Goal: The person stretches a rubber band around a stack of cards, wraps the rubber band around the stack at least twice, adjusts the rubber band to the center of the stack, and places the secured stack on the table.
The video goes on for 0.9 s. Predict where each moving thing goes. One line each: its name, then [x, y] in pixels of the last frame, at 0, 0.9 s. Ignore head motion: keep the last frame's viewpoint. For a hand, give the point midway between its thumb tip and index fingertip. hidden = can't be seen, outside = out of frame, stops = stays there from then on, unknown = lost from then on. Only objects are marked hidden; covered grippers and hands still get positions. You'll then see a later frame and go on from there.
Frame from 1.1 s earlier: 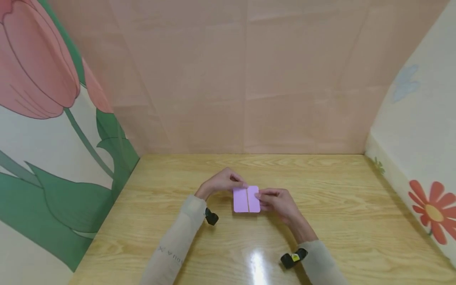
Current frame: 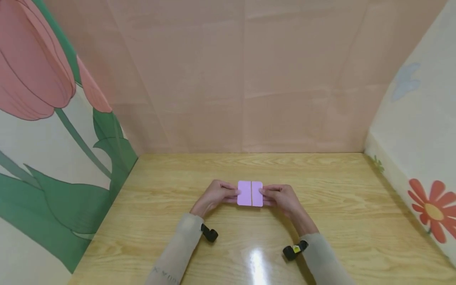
rubber-banded stack of pink cards: [250, 194] [251, 185]
left hand: [248, 192] [248, 183]

